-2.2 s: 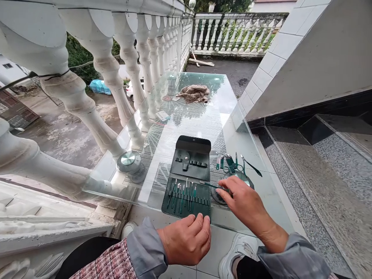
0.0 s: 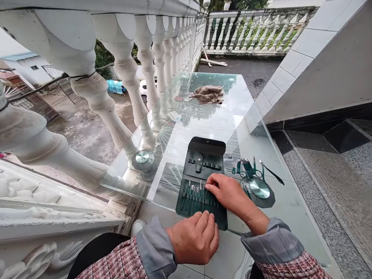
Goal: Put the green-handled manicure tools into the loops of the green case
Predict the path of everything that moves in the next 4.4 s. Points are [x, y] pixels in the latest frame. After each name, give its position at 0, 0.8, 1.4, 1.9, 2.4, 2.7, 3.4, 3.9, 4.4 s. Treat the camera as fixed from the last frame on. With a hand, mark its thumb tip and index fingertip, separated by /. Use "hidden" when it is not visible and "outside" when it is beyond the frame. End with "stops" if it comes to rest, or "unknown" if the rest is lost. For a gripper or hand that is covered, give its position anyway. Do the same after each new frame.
flat green manicure tool: [204, 198] [205, 197] [211, 192] [216, 190] [216, 189] [216, 189] [216, 189] [216, 191] [239, 195]
right hand: [208, 185]/[210, 188] [207, 183]/[207, 187] [215, 181]/[214, 181] [222, 175]/[224, 175] [238, 181]/[239, 181] [236, 179]/[237, 180] [230, 176]/[231, 182] [223, 179]/[224, 184] [247, 180]/[252, 188]

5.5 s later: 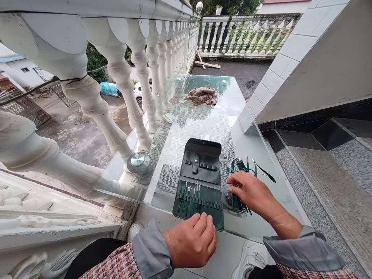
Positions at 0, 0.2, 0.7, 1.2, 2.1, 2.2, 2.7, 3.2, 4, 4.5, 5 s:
thin green manicure pick: [199, 197] [199, 197] [198, 198] [200, 198] [240, 201] [238, 200] hidden hidden hidden hidden hidden
left hand: [213, 243]/[217, 229] [213, 242]/[216, 229] [209, 239]/[211, 226] [208, 240]/[212, 226] [209, 239]/[213, 227] [209, 239]/[213, 226] [210, 240]/[214, 228] [210, 242]/[214, 228] [205, 241]/[208, 226] [203, 232]/[207, 222] [203, 226]/[206, 218]
right hand: [231, 186]/[230, 187] [215, 184]/[211, 185] [198, 183]/[198, 187] [198, 183]/[200, 186] [236, 183]/[243, 188] [234, 183]/[240, 188] [232, 177]/[231, 179] [219, 185]/[218, 188] [198, 183]/[198, 186] [195, 187]/[195, 187] [199, 182]/[195, 186]

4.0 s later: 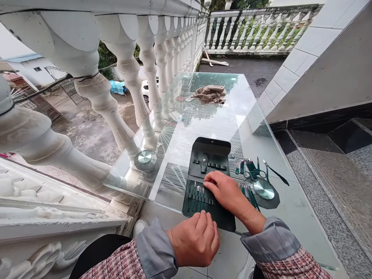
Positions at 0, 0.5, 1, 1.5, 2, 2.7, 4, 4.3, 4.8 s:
slim green-handled pick: [199, 198] [199, 197] [199, 197] [201, 196] [201, 196] [201, 196] [202, 193] [203, 192] [208, 186]
left hand: [214, 240]/[217, 226] [213, 232]/[216, 222] [212, 226]/[215, 218] [214, 229]/[217, 216] [215, 230]/[217, 216] [215, 233]/[219, 219] [206, 209]/[210, 204] [207, 213]/[210, 206] [207, 216]/[209, 210]
right hand: [206, 182]/[206, 185] [203, 187]/[203, 186] [208, 181]/[204, 185] [210, 179]/[207, 185] [210, 183]/[210, 188] [213, 182]/[213, 186] [208, 182]/[206, 185] [207, 180]/[208, 185] [217, 172]/[218, 177]

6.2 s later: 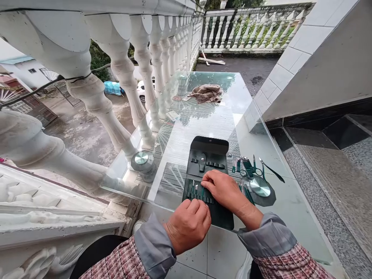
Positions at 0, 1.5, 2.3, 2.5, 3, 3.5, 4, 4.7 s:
green cuticle pusher: [203, 192] [210, 189] [238, 189] [247, 196] hidden hidden hidden hidden
left hand: [205, 216]/[208, 208] [206, 218]/[208, 209] [211, 221]/[211, 208] [212, 220]/[210, 208] [210, 221]/[211, 209] [208, 229]/[210, 215] [208, 232]/[209, 215] [209, 229]/[209, 212]
right hand: [205, 181]/[205, 185] [216, 177]/[219, 183] [245, 176]/[250, 181] [245, 181]/[250, 185] [237, 179]/[238, 183] [202, 182]/[201, 187] [198, 181]/[198, 182] [202, 177]/[198, 178]

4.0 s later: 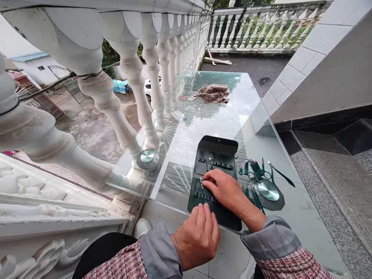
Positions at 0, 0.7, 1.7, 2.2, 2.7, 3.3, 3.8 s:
green flat-tipped cuticle knife: [202, 191] [202, 188] [212, 176] [245, 192] [253, 200] hidden hidden
right hand: [205, 181]/[205, 182] [209, 177]/[204, 178] [214, 163]/[219, 159] [245, 180]/[246, 178] [253, 188]/[254, 187] [208, 179]/[205, 181] [200, 173]/[200, 173]

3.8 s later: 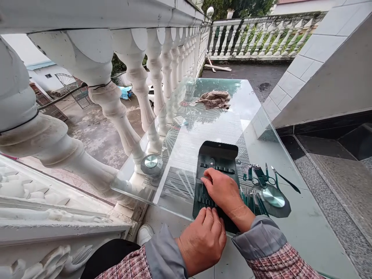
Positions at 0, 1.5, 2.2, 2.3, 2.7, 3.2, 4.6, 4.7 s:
slender green manicure tool: [202, 191] [250, 194] hidden hidden hidden hidden hidden hidden
thin dark green manicure tool: [198, 196] hidden [203, 185] [204, 184] [220, 186] hidden hidden hidden
left hand: [221, 238]/[224, 221] [199, 196]/[196, 198] [202, 188]/[199, 191] [203, 186]/[201, 190] [218, 177]/[216, 184] [223, 188]/[223, 184] [224, 213]/[223, 197] [224, 213]/[223, 196]
right hand: [204, 178]/[204, 178] [248, 181]/[250, 179] [215, 196]/[210, 203] [215, 196]/[210, 203] [222, 188]/[220, 184] [242, 189]/[236, 178] [229, 205]/[221, 193] [230, 204]/[221, 193]

